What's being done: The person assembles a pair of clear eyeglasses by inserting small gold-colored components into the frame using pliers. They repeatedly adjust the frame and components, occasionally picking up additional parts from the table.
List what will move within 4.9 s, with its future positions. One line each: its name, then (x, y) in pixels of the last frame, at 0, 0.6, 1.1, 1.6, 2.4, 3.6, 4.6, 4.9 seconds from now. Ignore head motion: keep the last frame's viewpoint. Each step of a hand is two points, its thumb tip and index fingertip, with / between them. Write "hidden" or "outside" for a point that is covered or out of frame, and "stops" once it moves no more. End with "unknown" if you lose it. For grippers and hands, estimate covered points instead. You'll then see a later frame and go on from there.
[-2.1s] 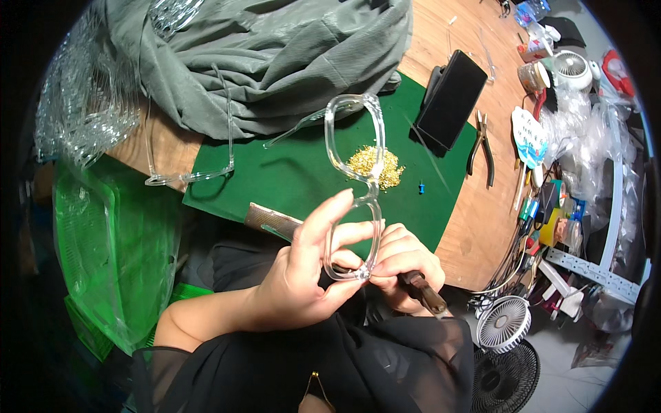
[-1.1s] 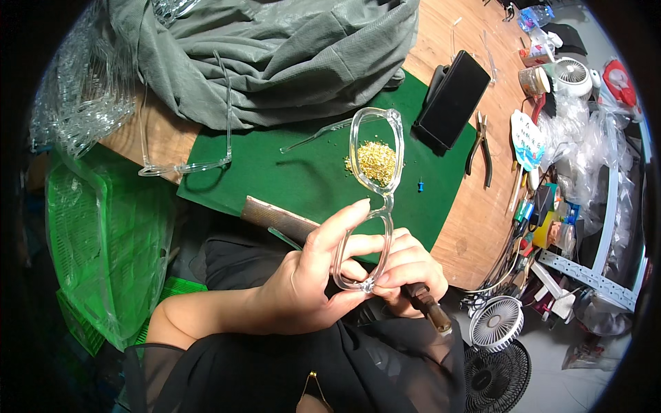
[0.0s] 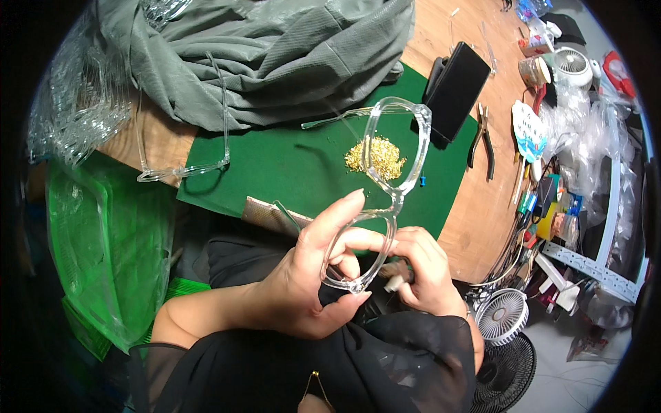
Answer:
clear eyeglass frame: (390, 202) (404, 225) (419, 244) (356, 153) (362, 168) (316, 204) (320, 186) (282, 135)
rusty flat-jawed pliers: (399, 273) (384, 279) (385, 284) (394, 233) (375, 240) (357, 281) (358, 275) (407, 233)
left hand: (359, 294)/(351, 186) (373, 303)/(379, 230) (368, 295)/(392, 251) (363, 282)/(313, 137) (357, 263)/(326, 162) (303, 254)/(328, 200) (336, 240)/(337, 229) (337, 245)/(302, 153)
right hand: (384, 267)/(387, 250) (380, 276)/(376, 256) (378, 273)/(377, 257) (373, 237)/(375, 218) (356, 244)/(362, 222) (346, 286)/(329, 314) (351, 272)/(334, 307) (377, 250)/(374, 240)

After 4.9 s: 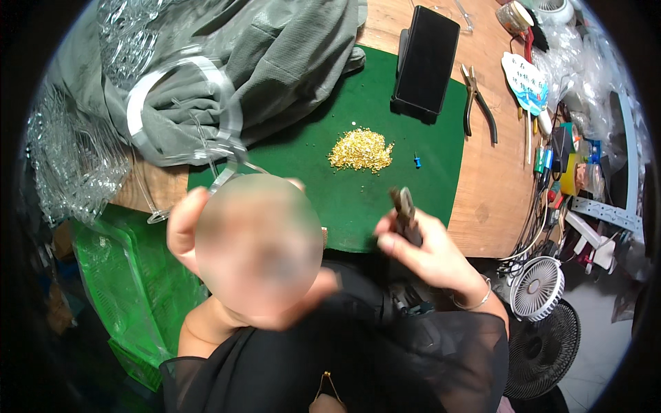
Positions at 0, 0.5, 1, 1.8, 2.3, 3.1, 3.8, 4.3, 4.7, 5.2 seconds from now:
clear eyeglass frame: (229, 165) (289, 197) (355, 246) (368, 278) (371, 283) (371, 285) (359, 289) (359, 277) (358, 283) (345, 287)
rusty flat-jawed pliers: (408, 223) (372, 191) (407, 185) (433, 277) (439, 275) (438, 271) (397, 283) (392, 272) (394, 276) (394, 270)
left hand: (319, 251)/(236, 181) (299, 257)/(233, 164) (341, 258)/(346, 234) (366, 302)/(373, 249) (365, 311)/(377, 262) (363, 310)/(375, 257) (357, 305)/(362, 268) (357, 291)/(355, 259) (357, 298)/(359, 262) (349, 304)/(357, 279)
right hand: (378, 246)/(375, 236) (374, 199)/(372, 183) (381, 195)/(386, 188) (369, 259)/(381, 247) (373, 269)/(385, 254) (377, 273)/(387, 252) (376, 303)/(381, 297) (365, 281)/(379, 280) (374, 294)/(374, 290) (389, 276)/(383, 253)

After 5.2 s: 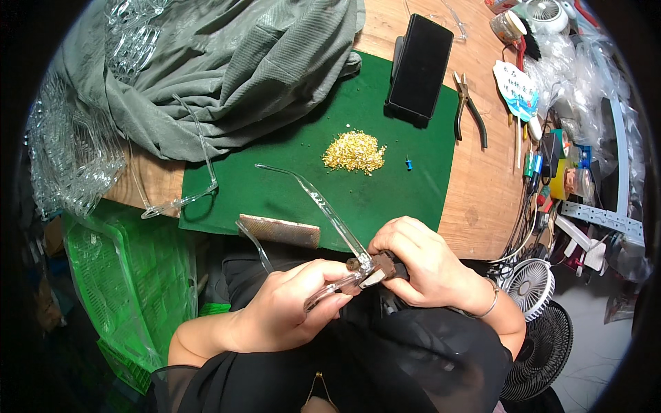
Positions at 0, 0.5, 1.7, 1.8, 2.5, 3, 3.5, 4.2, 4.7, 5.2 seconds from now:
clear eyeglass frame: (339, 283) (336, 272) (331, 263) (324, 260) (352, 270) (359, 277) (353, 273) (356, 283) (354, 283) (348, 276)
rusty flat-jawed pliers: (386, 266) (385, 261) (387, 183) (371, 192) (427, 224) (421, 273) (424, 275) (397, 285) (392, 281) (389, 278)
left hand: (342, 300)/(350, 275) (340, 291)/(347, 261) (331, 283)/(332, 231) (326, 280)/(327, 230) (347, 291)/(353, 245) (356, 302)/(366, 260) (354, 308)/(363, 265) (350, 308)/(364, 273) (350, 303)/(359, 274) (349, 300)/(351, 277)
right hand: (381, 273)/(375, 250) (371, 271)/(374, 249) (375, 187)/(377, 178) (373, 196)/(371, 182) (378, 222)/(382, 216) (357, 262)/(371, 250) (359, 271)/(371, 254) (374, 299)/(368, 294) (370, 300)/(375, 297) (360, 290)/(371, 293)

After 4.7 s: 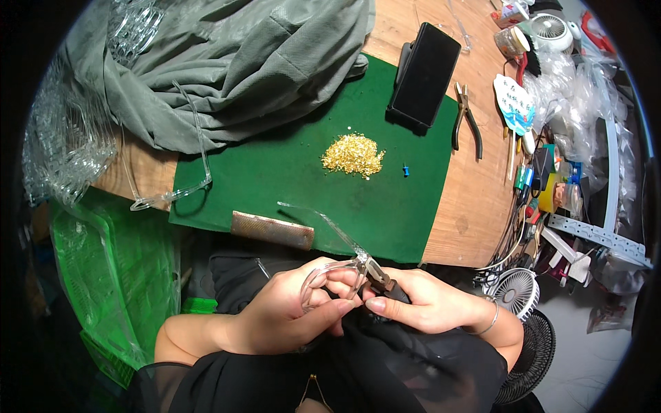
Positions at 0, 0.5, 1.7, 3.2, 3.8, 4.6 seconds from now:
clear eyeglass frame: (351, 287) (345, 280) (323, 290) (286, 249) (302, 253) (311, 279)
rusty flat-jawed pliers: (387, 286) (383, 283) (389, 223) (367, 192) (414, 256) (415, 290)
left hand: (347, 307)/(356, 278) (345, 304)/(348, 281) (324, 305)/(344, 247) (314, 270)/(293, 208) (340, 276)/(340, 218) (348, 296)/(353, 242)
right hand: (366, 304)/(369, 301) (356, 294)/(364, 297) (366, 231)/(369, 212) (366, 196)/(367, 185) (358, 246)/(367, 238) (353, 292)/(359, 275)

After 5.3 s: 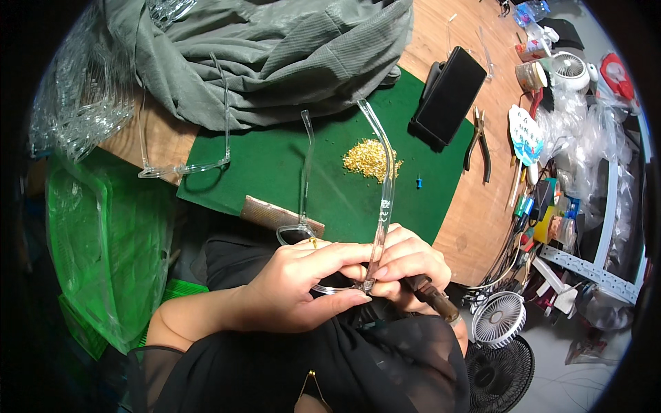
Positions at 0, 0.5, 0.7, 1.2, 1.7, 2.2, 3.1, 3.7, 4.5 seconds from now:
clear eyeglass frame: (328, 275) (316, 267) (312, 265) (320, 263) (302, 250) (313, 255) (327, 267) (329, 276) (318, 274)
rusty flat-jawed pliers: (426, 291) (389, 286) (388, 287) (387, 279) (386, 188) (387, 190) (427, 287) (433, 293) (391, 283)
left hand: (357, 298)/(375, 244) (343, 293)/(364, 238) (344, 287)/(357, 235) (348, 280)/(359, 228) (336, 287)/(338, 224) (349, 277)/(357, 223) (359, 290)/(374, 234) (361, 300)/(381, 242) (349, 294)/(368, 242)
right hand: (365, 289)/(379, 271) (367, 300)/(367, 294) (365, 303)/(370, 295) (366, 293)/(383, 281) (381, 197)/(385, 185) (374, 196)/(381, 188) (364, 278)/(374, 264) (381, 291)/(387, 262) (368, 297)/(376, 288)

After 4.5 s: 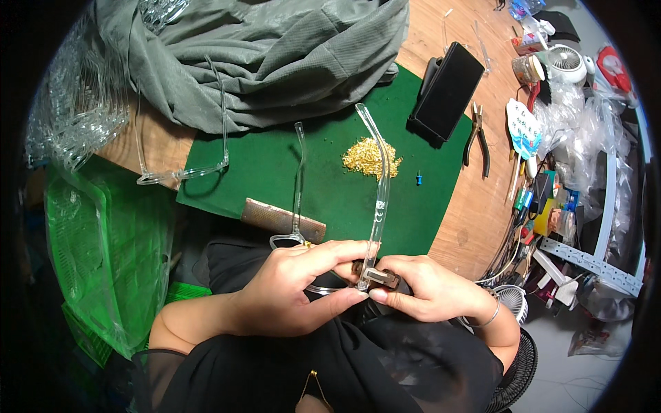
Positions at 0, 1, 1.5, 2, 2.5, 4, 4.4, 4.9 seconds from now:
clear eyeglass frame: (321, 277) (317, 263) (316, 272) (317, 270) (320, 271) (308, 232) (306, 223) (200, 254)
rusty flat-jawed pliers: (393, 282) (394, 275) (386, 283) (380, 279) (382, 270) (377, 275) (380, 272) (396, 216)
left hand: (353, 295)/(371, 242) (351, 286)/(361, 220) (349, 291)/(362, 232) (348, 284)/(359, 233) (354, 298)/(370, 244) (350, 289)/(376, 273) (356, 290)/(373, 262) (257, 277)/(228, 226)
right hand: (372, 297)/(379, 287) (370, 292)/(372, 287) (365, 301)/(365, 295) (354, 294)/(370, 291) (375, 275)/(377, 253) (373, 266)/(383, 254) (364, 263)/(381, 255) (373, 222)/(375, 209)

